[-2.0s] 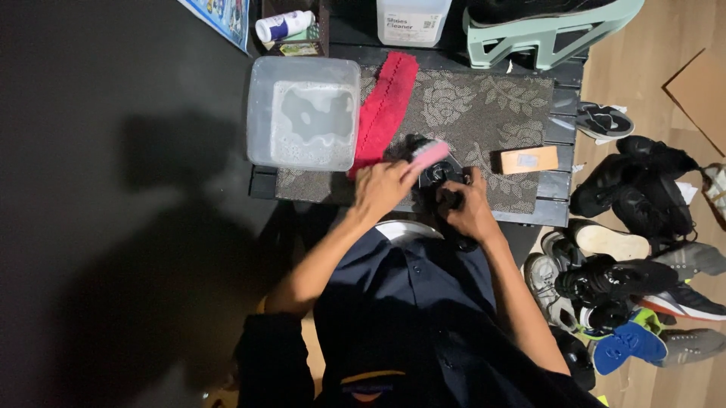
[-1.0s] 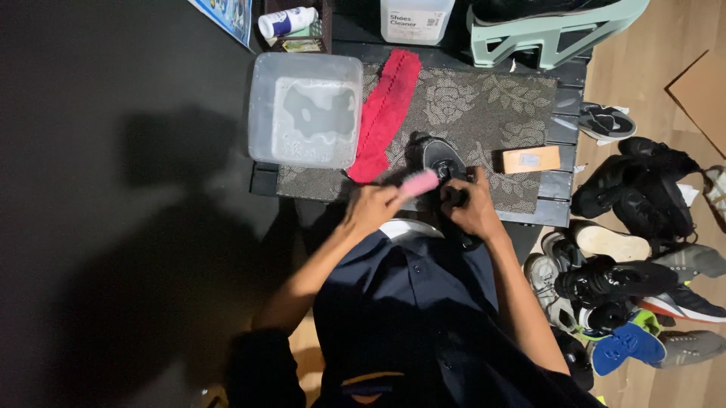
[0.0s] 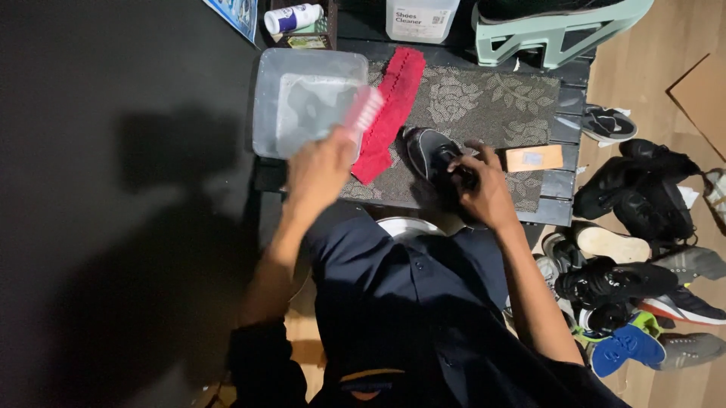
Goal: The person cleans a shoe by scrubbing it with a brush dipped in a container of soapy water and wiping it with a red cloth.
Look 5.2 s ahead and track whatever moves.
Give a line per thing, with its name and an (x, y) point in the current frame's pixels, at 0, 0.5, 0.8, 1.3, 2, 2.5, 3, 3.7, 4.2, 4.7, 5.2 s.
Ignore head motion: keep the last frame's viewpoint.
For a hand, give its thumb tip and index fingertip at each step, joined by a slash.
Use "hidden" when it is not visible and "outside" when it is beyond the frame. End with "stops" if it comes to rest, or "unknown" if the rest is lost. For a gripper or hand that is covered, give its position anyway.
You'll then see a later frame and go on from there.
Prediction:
pink scrub brush: (358, 117) (300, 105) (305, 110) (310, 114) (316, 112) (325, 111) (356, 119) (475, 159) (441, 177) (450, 158) (454, 158)
black strap sneaker with white sole: (446, 168) (445, 172) (446, 170) (445, 172) (419, 189) (429, 182) (426, 156) (424, 151) (415, 139) (422, 147) (421, 147)
left hand: (351, 144)/(349, 143) (298, 125)/(286, 111) (300, 126)/(299, 106) (303, 124)/(306, 116) (330, 132)/(324, 109) (351, 135)/(333, 111) (378, 149)/(366, 117) (474, 216)/(479, 201) (413, 175)/(408, 171) (414, 179)/(409, 173) (408, 176)/(406, 166)
right hand: (462, 187)/(452, 168) (434, 207)/(425, 191) (429, 209)/(426, 196) (449, 207)/(444, 207) (443, 206)/(444, 192) (454, 196)/(445, 161) (426, 179)/(454, 138) (484, 161)/(474, 173) (442, 181)/(442, 175) (456, 167)/(458, 153) (456, 171)/(456, 151)

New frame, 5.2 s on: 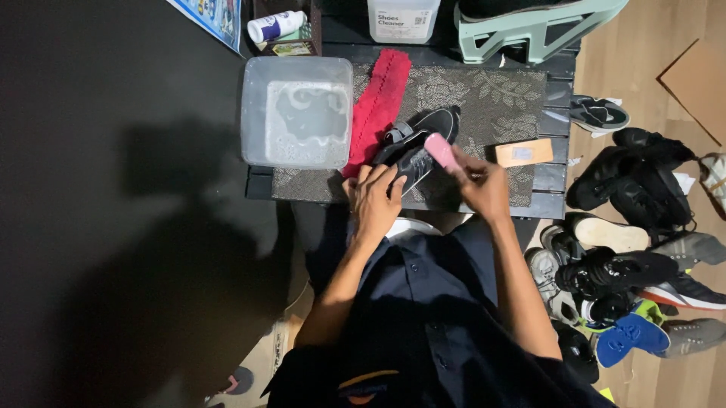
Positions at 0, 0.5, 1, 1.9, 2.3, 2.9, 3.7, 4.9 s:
pink scrub brush: (447, 159) (456, 151) (427, 183) (458, 142) (458, 141) (439, 156) (440, 162) (459, 142)
black strap sneaker with white sole: (414, 150) (418, 149) (419, 147) (424, 150) (424, 153) stops
left hand: (402, 179)/(400, 170) (410, 185)/(412, 173) (401, 180)/(405, 169) (417, 193)/(424, 179) (419, 200)/(427, 186) (412, 180)/(410, 166) (404, 173)/(407, 169) (402, 173)/(404, 170)
right hand: (449, 171)/(449, 152) (457, 169)/(458, 156) (435, 189)/(433, 174) (453, 158)/(456, 155) (461, 156)/(457, 152) (451, 167)/(445, 156) (453, 172)/(450, 159) (462, 161)/(467, 150)

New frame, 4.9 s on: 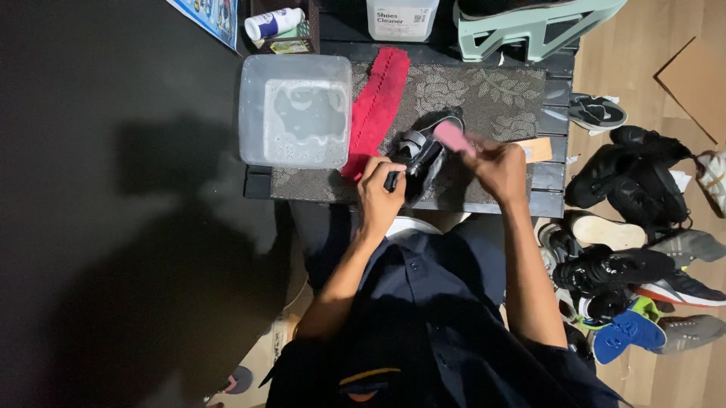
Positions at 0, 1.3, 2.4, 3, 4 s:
pink scrub brush: (458, 142) (445, 157) (479, 148) (465, 166) (437, 169)
left hand: (401, 173)/(403, 170) (401, 174)/(404, 172) (393, 170)/(393, 167) (421, 190)/(415, 179) (393, 189)/(398, 186)
right hand: (461, 161)/(466, 149) (453, 173)/(454, 157) (481, 169)/(482, 148) (468, 178)/(470, 157) (438, 175)/(437, 167)

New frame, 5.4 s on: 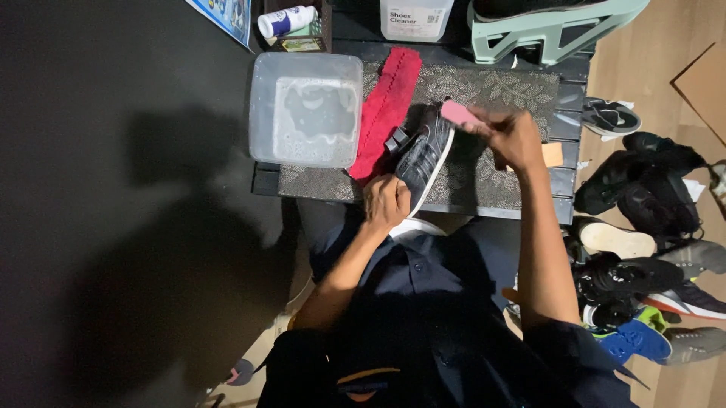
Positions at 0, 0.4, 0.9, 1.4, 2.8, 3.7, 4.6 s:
pink scrub brush: (466, 119) (453, 162) (462, 120) (451, 136) (460, 149) (466, 140) (468, 140)
black strap sneaker with white sole: (422, 159) (408, 153) (422, 158) (411, 161) (411, 173) stops
left hand: (404, 182)/(400, 193) (403, 177)/(390, 170) (412, 181)/(406, 188) (393, 175)/(392, 191) (382, 175)/(375, 198) (383, 180)/(377, 200) (384, 181)/(377, 200)
right hand: (466, 130)/(471, 118) (448, 177)/(452, 157) (463, 130)/(464, 116) (451, 145)/(456, 126) (458, 162)/(457, 153) (461, 152)/(463, 142) (473, 153)/(472, 151)

